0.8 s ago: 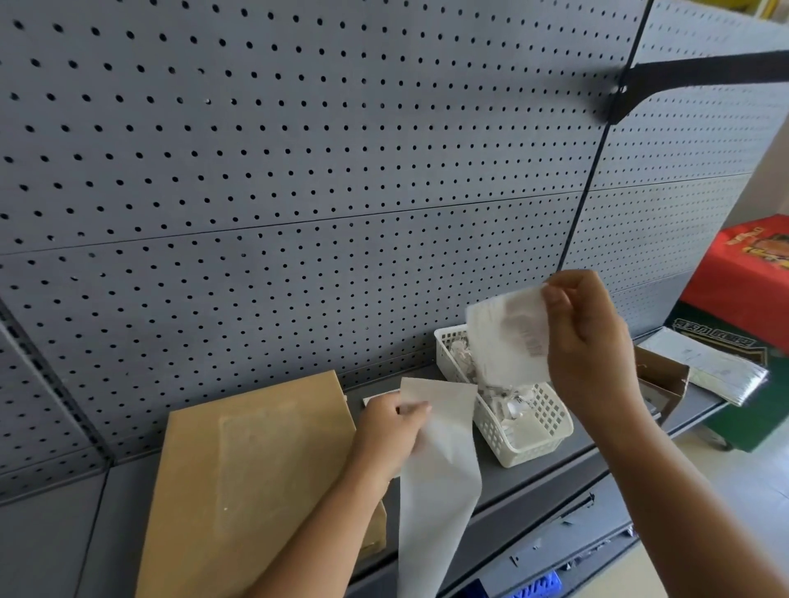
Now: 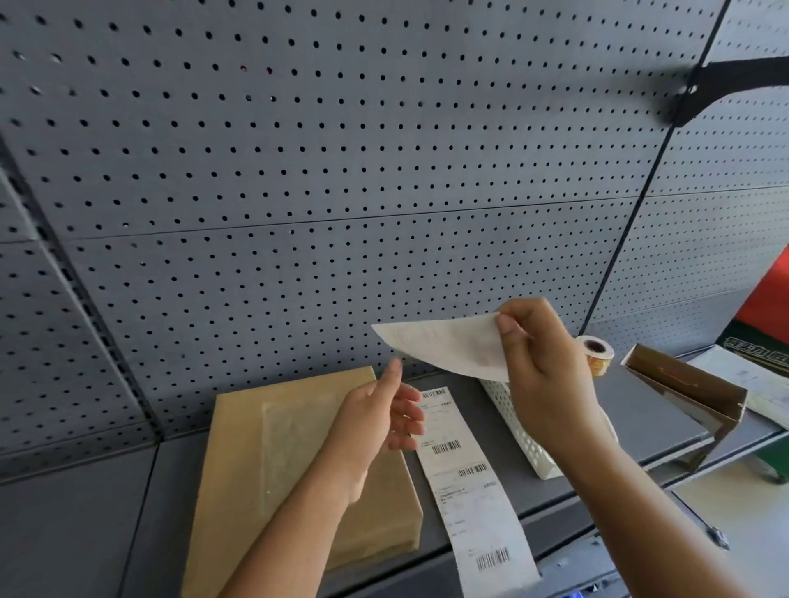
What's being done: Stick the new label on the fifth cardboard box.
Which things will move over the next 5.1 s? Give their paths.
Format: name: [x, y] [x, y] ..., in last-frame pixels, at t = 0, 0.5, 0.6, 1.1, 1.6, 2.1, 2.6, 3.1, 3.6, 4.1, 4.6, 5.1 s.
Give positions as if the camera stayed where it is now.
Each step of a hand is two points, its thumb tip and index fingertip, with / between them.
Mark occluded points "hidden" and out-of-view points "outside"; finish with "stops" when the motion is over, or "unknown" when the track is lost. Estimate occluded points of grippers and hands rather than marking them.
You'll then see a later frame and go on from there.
white shipping label: [450, 344] [345, 369] [325, 385] [273, 433] [266, 451] [277, 457] [276, 461] [269, 464] [276, 463] stops
left hand: [398, 361]/[419, 402] [339, 371]/[363, 382] [329, 385]/[344, 392] [270, 421]/[286, 428] [259, 438]/[261, 467] [271, 450]/[255, 437] [271, 439]/[268, 404] [285, 436]/[281, 395] [259, 437]/[242, 399] [283, 469]/[279, 423] [279, 481]/[263, 430] unknown
right hand: [504, 321]/[499, 328] [358, 415]/[351, 415] [336, 431]/[330, 426] [346, 401]/[338, 417] [334, 420]/[334, 435] [342, 430]/[346, 439] [344, 418]/[345, 421] [294, 439]/[294, 401] [315, 429]/[336, 388] [298, 474]/[297, 426] [317, 475]/[325, 419] [318, 522]/[324, 493]

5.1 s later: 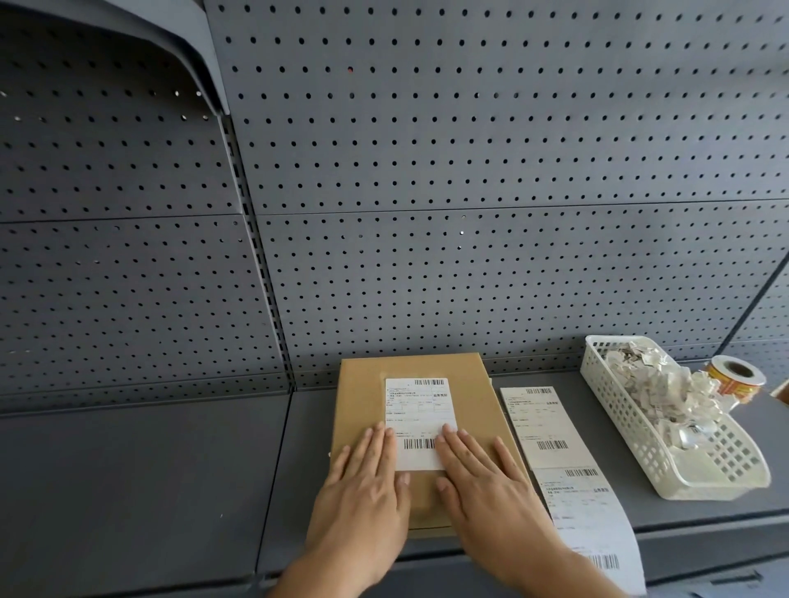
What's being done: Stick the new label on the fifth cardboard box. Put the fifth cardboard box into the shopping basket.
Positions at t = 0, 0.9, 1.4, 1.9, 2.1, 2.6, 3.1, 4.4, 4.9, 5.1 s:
flat brown cardboard box: [422, 444] [423, 434] [595, 419] outside hidden hidden hidden outside outside outside
right hand: [440, 481]/[440, 460] [497, 447]/[508, 432] [714, 466]/[734, 440] outside unknown

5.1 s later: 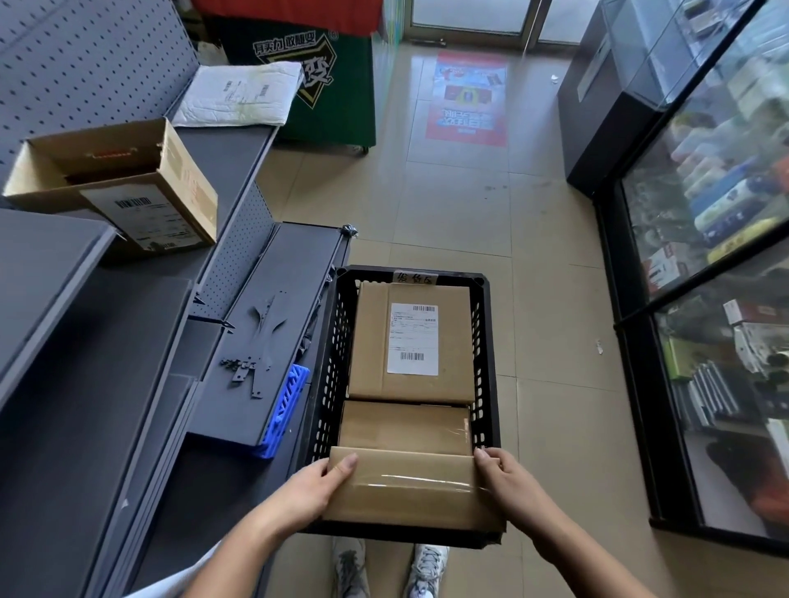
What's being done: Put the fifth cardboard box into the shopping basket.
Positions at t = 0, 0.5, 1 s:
left hand: [358, 451]/[357, 473] [360, 470]/[357, 473] [359, 467]/[344, 473]
right hand: [476, 448]/[475, 453] [450, 483]/[474, 454] [451, 485]/[476, 449]

